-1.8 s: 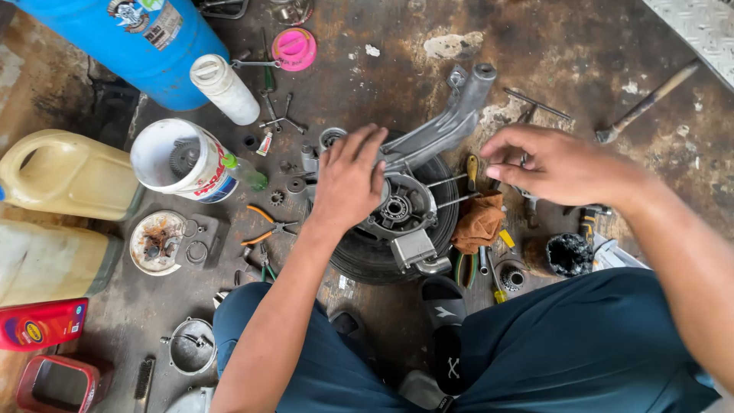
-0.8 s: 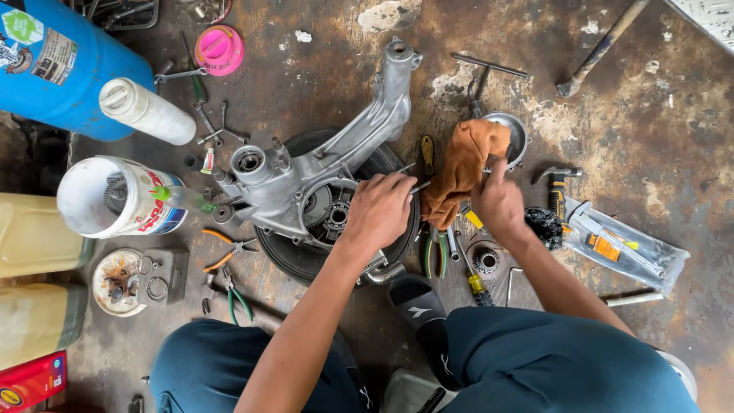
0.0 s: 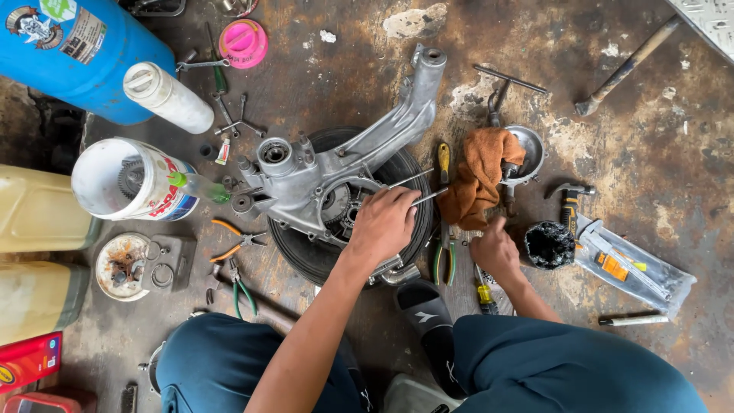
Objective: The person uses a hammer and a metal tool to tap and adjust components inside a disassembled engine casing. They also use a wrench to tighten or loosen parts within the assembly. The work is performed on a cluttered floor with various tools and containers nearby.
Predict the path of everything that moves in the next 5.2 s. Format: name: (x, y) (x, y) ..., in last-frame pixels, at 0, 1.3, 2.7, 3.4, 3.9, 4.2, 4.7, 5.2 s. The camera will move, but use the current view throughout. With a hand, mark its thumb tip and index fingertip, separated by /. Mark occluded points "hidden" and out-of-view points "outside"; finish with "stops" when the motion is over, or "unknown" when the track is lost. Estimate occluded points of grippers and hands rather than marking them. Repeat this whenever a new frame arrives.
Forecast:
silver combination wrench: hidden (505, 218) (507, 233) (362, 202) (371, 184) (369, 182) (366, 182) (364, 179)
screwdriver with yellow and black handle: (444, 162) (444, 162) (476, 158) (203, 253) (186, 280) (201, 272) (211, 267) (211, 238)
left hand: (411, 209)/(418, 193) (420, 217)/(426, 202) (465, 189)/(436, 166) (222, 247)/(212, 237) (208, 268)/(192, 264) (226, 259)/(212, 256) (236, 255)/(221, 253) (239, 227)/(215, 223)
right hand: (475, 241)/(491, 227) (519, 236)/(520, 227) (476, 257)/(489, 254) (353, 223)/(364, 210) (362, 197)/(368, 202) (360, 198)/(366, 202) stops

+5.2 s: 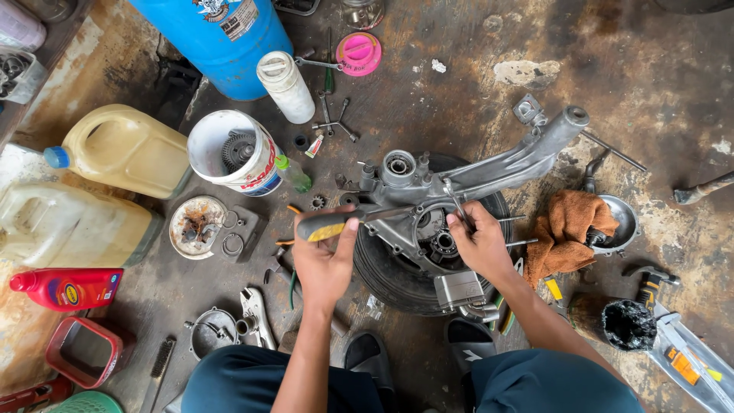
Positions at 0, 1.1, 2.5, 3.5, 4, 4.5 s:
silver combination wrench: (458, 204) (475, 175) (455, 226) (457, 215) (448, 230) (445, 233)
screwdriver with yellow and black handle: (328, 226) (370, 175) (358, 170) stops
left hand: (354, 222)/(335, 213) (386, 170)/(371, 151) (363, 150)/(381, 164) stops
right hand: (451, 218)/(453, 223) (491, 192)/(488, 193) (463, 229)/(463, 223) (464, 215)/(462, 208) (451, 240)/(453, 237) (447, 242)/(450, 237)

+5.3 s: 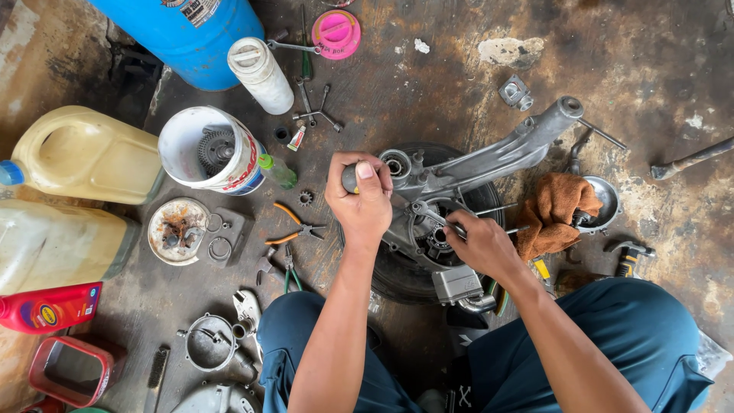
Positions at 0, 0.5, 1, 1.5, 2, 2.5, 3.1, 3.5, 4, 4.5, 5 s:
screwdriver with yellow and black handle: (353, 179) (355, 179) (360, 181) (359, 185) (362, 186) (362, 188) (363, 191) (363, 184) (357, 182) stops
left hand: (362, 160)/(378, 167) (362, 162)/(378, 169) (368, 161)/(383, 169) (366, 164)/(381, 173) (369, 165)/(384, 175) (371, 166)/(384, 176) (372, 170)/(387, 180) (370, 163)/(386, 172) (365, 162)/(380, 171) stops
right hand: (451, 229)/(447, 221) (452, 230)/(453, 224) (447, 228)/(451, 228) (445, 232)/(452, 231) (446, 228)/(454, 227) (438, 233)/(452, 236) (438, 236)/(447, 242) (444, 237)/(453, 235) (464, 222)/(466, 212) (460, 212)/(459, 195) (456, 214)/(455, 206)

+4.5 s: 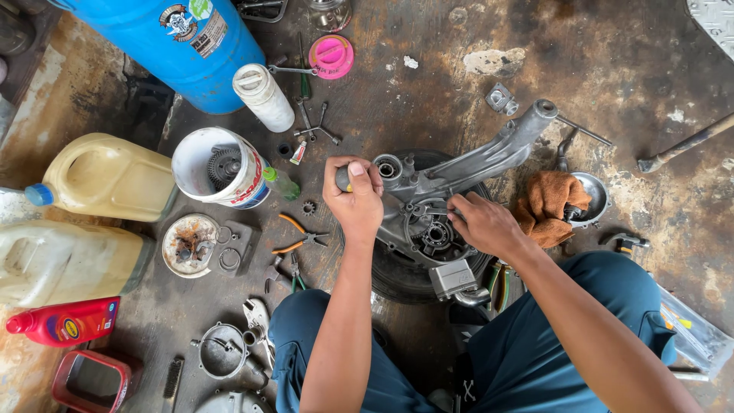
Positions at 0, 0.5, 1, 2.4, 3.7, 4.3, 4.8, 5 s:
silver combination wrench: (442, 211) (440, 212) (435, 214) (516, 100) (452, 181) (454, 180) (434, 190) (427, 186)
screwdriver with yellow and black handle: (345, 179) (344, 177) (344, 175) (356, 182) (362, 174) (347, 192) stops
silver engine casing: (429, 188) (429, 188) (429, 188) (422, 177) (411, 181) stops
left hand: (353, 161)/(369, 170) (351, 160)/(367, 167) (350, 158)/(365, 166) (364, 164)/(372, 165) (374, 158)/(390, 176) (354, 176)/(375, 192) (357, 179)/(378, 189) (358, 177)/(380, 186)
right hand: (454, 213)/(452, 197) (449, 214)/(449, 207) (442, 219)/(445, 212) (481, 112)/(496, 121) (460, 188)/(474, 172) (460, 196)/(473, 183) (442, 193)/(436, 183) (439, 187)/(435, 181)

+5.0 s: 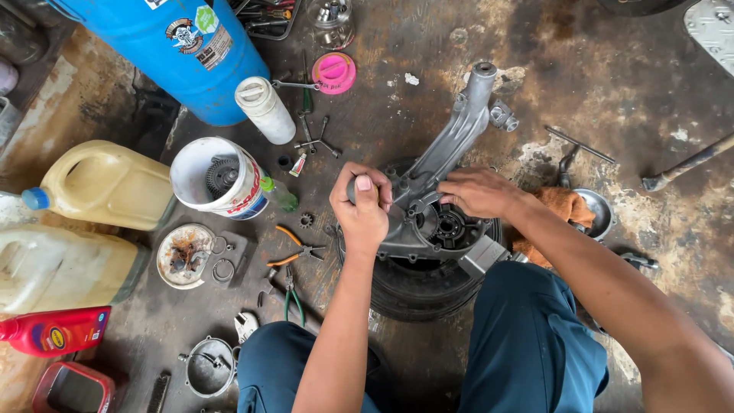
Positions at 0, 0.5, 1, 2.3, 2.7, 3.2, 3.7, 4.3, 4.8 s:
left hand: (363, 175)/(384, 186) (369, 170)/(388, 180) (369, 169)/(389, 178) (363, 173)/(384, 180) (363, 173)/(383, 180) (367, 167)/(382, 177) (371, 164)/(387, 174) (368, 167)/(386, 182) (360, 158)/(377, 177)
right hand: (446, 198)/(442, 193) (439, 196)/(431, 192) (434, 206)/(440, 191) (433, 206)/(446, 181) (429, 207)/(446, 182) stops

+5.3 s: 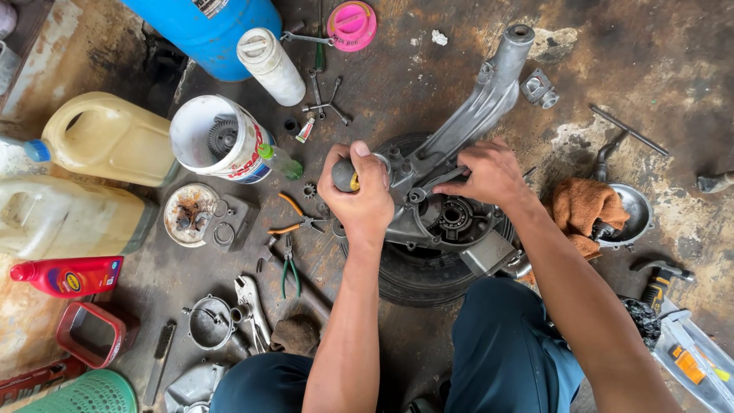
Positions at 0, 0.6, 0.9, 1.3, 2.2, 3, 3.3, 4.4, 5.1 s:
silver combination wrench: (443, 179) (443, 181) (443, 183) (446, 183) (449, 187) (449, 187) (450, 188) (510, 172) (488, 191)
screwdriver with yellow and black handle: (346, 176) (346, 178) (347, 178) (348, 175) (352, 172) (355, 170) stops
left hand: (354, 146)/(375, 172) (355, 146)/(374, 173) (355, 146)/(373, 172) (356, 144)/(374, 171) (359, 142)/(376, 169) (357, 137)/(378, 162) (357, 134)/(376, 161) (372, 143)/(386, 171) (378, 139)/(390, 168)
right hand: (436, 190)/(466, 171) (434, 191)/(465, 176) (436, 193)/(469, 178) (435, 191)/(469, 184) (438, 195)/(470, 185) (439, 194)/(473, 186) (440, 196)/(475, 189) (497, 194)/(508, 191) (487, 210)/(495, 208)

